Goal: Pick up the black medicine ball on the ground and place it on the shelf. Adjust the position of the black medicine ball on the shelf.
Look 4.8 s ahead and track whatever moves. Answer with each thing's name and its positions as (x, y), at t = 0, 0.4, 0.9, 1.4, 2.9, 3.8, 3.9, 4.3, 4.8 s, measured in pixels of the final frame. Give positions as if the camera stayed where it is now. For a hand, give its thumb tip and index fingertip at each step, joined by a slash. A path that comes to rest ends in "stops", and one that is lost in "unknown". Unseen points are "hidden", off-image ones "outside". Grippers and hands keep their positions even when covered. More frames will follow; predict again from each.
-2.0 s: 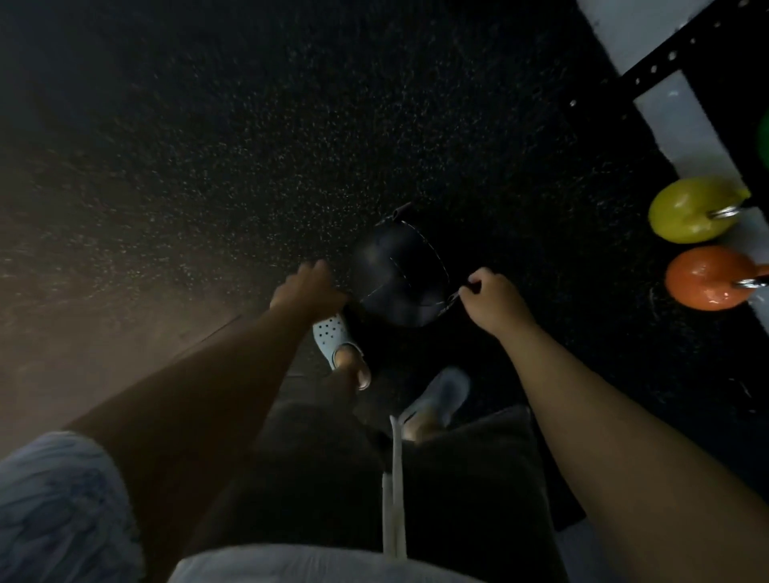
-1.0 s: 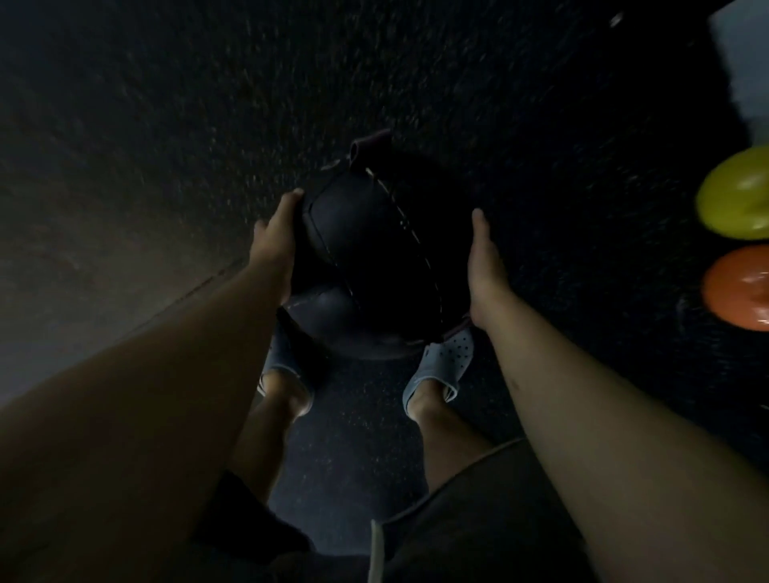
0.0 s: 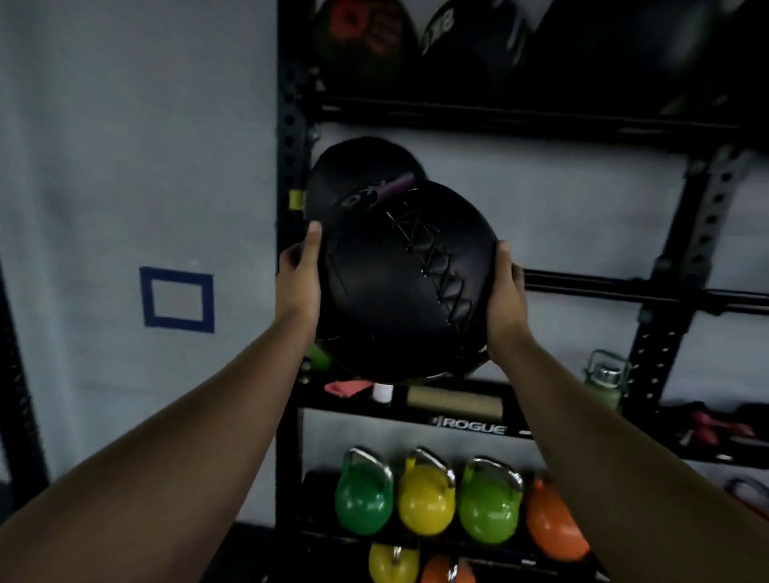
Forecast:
small black laced 2 kg medicine ball with purple tab: (406, 282) (515, 246) (493, 208) (498, 219) stops
left hand: (323, 216)/(323, 240) (473, 194)/(425, 193) (462, 169)/(429, 169) (480, 181)/(456, 178) (589, 105)/(579, 95) outside outside outside outside
right hand: (511, 240)/(494, 255) (625, 214)/(600, 227) (565, 185)/(551, 195) (544, 193)/(542, 193) (701, 114)/(690, 122) (716, 10)/(715, 19) (717, 8)/(707, 24) (717, 7)/(673, 22) (731, 11)/(696, 16)

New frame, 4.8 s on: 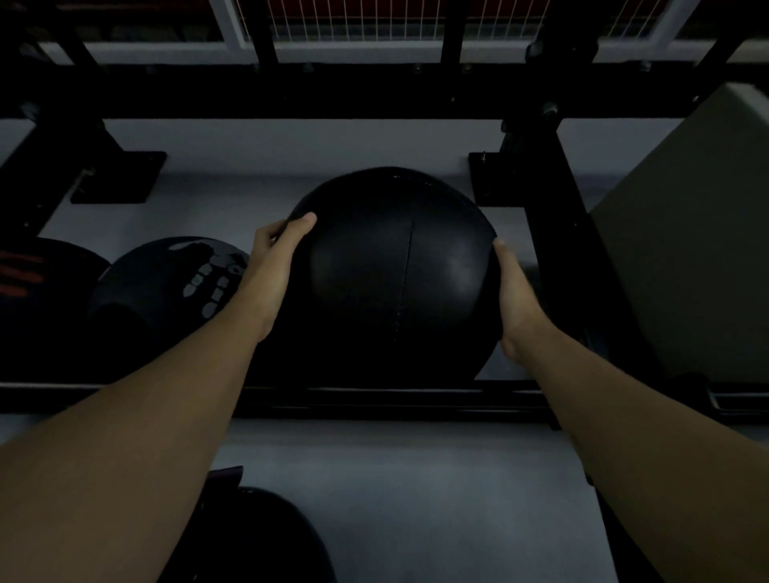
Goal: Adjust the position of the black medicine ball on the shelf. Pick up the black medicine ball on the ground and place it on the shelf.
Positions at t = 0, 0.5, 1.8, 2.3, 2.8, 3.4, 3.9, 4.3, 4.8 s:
large black medicine ball with orange tab: (389, 279) (399, 232) outside outside outside outside hidden hidden hidden
left hand: (308, 211)/(302, 224) (227, 146)/(280, 186) outside/(324, 545) (417, 516)/(401, 493) (414, 514)/(399, 491) outside unknown
right hand: (492, 232)/(469, 250) (567, 174)/(518, 203) outside/(714, 568) (595, 536)/(568, 495) (589, 529)/(564, 489) outside unknown

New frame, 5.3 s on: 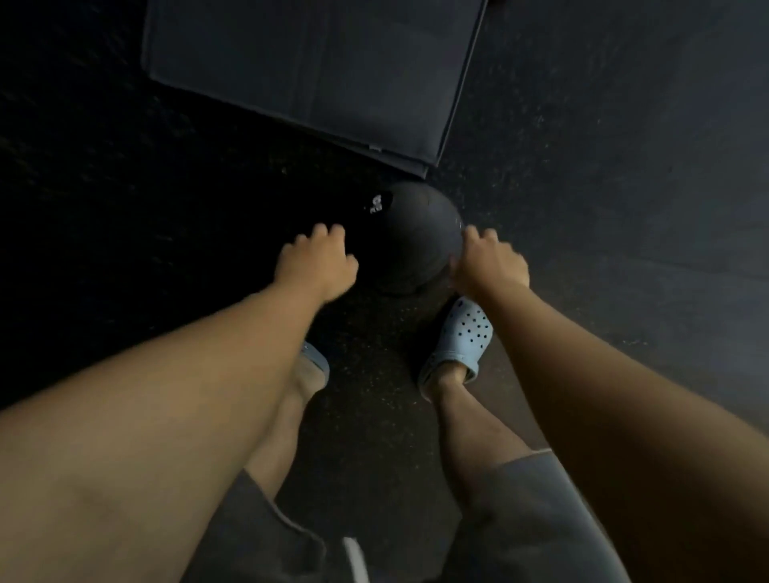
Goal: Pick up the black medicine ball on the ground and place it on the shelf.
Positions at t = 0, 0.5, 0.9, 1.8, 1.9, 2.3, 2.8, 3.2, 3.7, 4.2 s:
small black rubber 6 kg medicine ball: (406, 237) (407, 234) (402, 201) hidden hidden hidden hidden hidden hidden hidden
left hand: (353, 256)/(337, 240) (370, 197)/(387, 220) (322, 123)/(362, 152) unknown
right hand: (452, 252)/(467, 237) (459, 209)/(435, 227) (486, 129)/(455, 165) unknown

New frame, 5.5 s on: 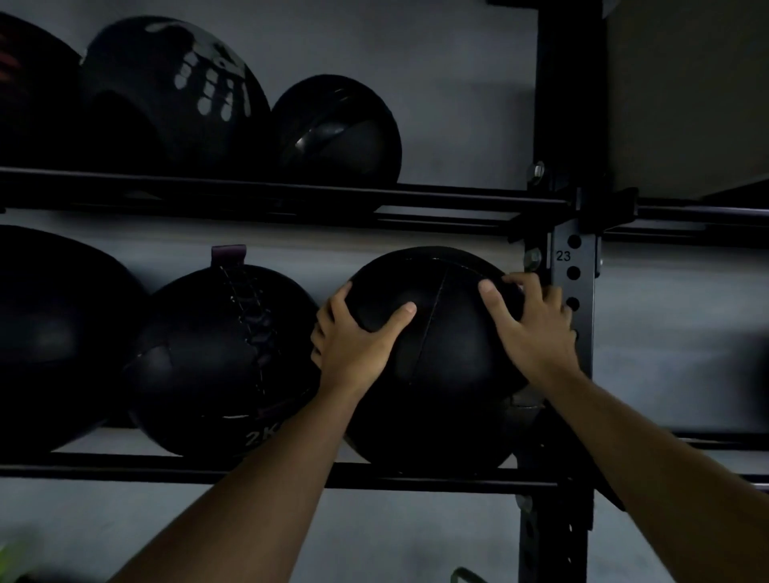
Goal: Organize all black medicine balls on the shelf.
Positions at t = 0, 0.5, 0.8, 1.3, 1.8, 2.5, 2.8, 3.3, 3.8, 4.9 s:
small black laced 2 kg medicine ball with purple tab: (223, 361) (223, 361) (227, 367) (162, 355) (163, 353) (164, 359) (188, 359) (180, 362) (189, 360) (198, 363)
large black medicine ball with orange tab: (435, 358) (438, 364) (450, 352) stops
left hand: (408, 303)/(353, 284) (349, 285)/(336, 276) (240, 308)/(212, 286) (214, 322)/(151, 288) (177, 273)/(168, 283) (157, 304)/(160, 297) (170, 286)/(157, 296) (159, 338)/(148, 294) (178, 290)/(175, 277) (180, 290)/(185, 267)
right hand: (481, 288)/(501, 278) (426, 258)/(446, 248) (277, 271)/(304, 256) (249, 266)/(269, 265) (212, 284)/(267, 273) (202, 306)/(246, 280) (210, 286)/(240, 266) (217, 313)/(247, 280) (213, 291)/(241, 273) (201, 313)/(236, 286)

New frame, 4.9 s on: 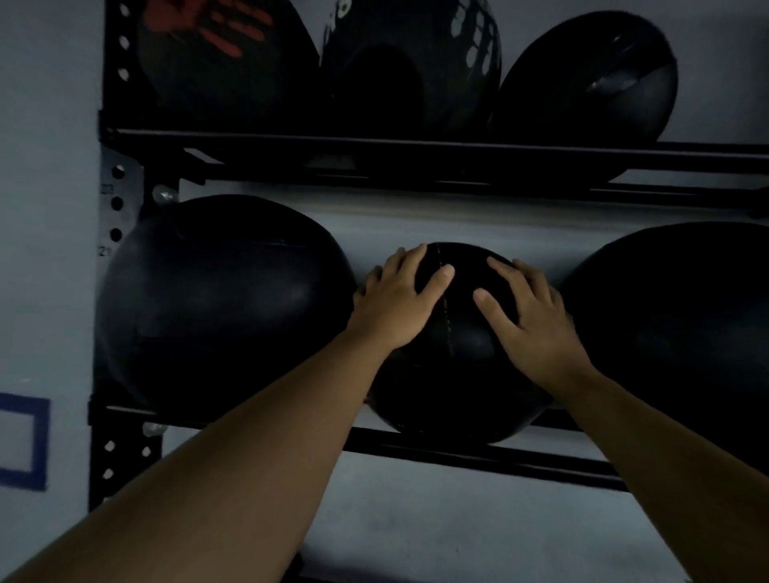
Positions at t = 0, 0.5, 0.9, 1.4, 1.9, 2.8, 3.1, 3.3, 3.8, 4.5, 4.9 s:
small black laced 2 kg medicine ball with purple tab: (457, 344) (462, 309) stops
small black rubber 6 kg medicine ball: (586, 90) (586, 90) (586, 90) (586, 90) (586, 90) (586, 90) (596, 92) (584, 94) (590, 91) (579, 75) (579, 75)
large plain black medicine ball: (226, 307) (231, 313) (224, 310) (227, 309) (235, 313) (264, 216) stops
black 8 kg medicine ball with white handprint: (410, 66) (410, 66) (410, 66) (410, 66) (410, 66) (410, 66) (410, 66) (410, 66) (410, 66) (410, 57) (417, 51)
left hand: (448, 266)/(426, 241) (287, 233)/(247, 194) (212, 233)/(157, 218) (179, 230)/(150, 210) (198, 247)/(157, 219) (535, 25)/(525, 36) (630, 8)/outside (624, 21)/(595, 7) (605, 29)/(588, 12) (397, 2)/outside (396, 2)/outside
right hand: (478, 292)/(490, 263) (310, 244)/(337, 228) (275, 225)/(316, 229) (262, 229)/(311, 230) (271, 232)/(315, 223) (703, 3)/(691, 31) (677, 3)/(688, 21) (643, 15)/(661, 27) (634, 19)/(644, 19) outside outside

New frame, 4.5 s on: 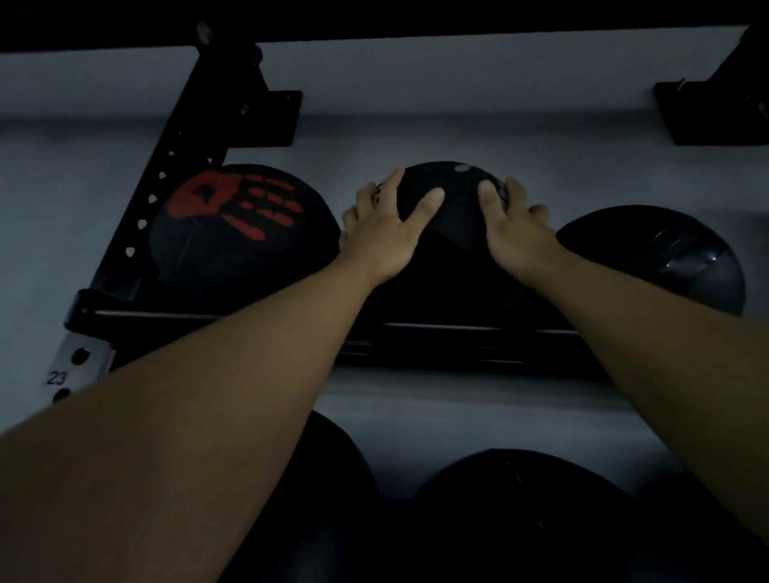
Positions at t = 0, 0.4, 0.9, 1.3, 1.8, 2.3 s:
left hand: (436, 193)/(400, 170) (436, 193)/(401, 171) (265, 194)/(261, 178) (220, 212)/(196, 173) (219, 212)/(199, 175) (212, 224)/(194, 178)
right hand: (483, 180)/(509, 175) (488, 182)/(505, 173) (300, 167)/(318, 163) (226, 194)/(265, 170) (233, 198)/(270, 172) (249, 201)/(291, 192)

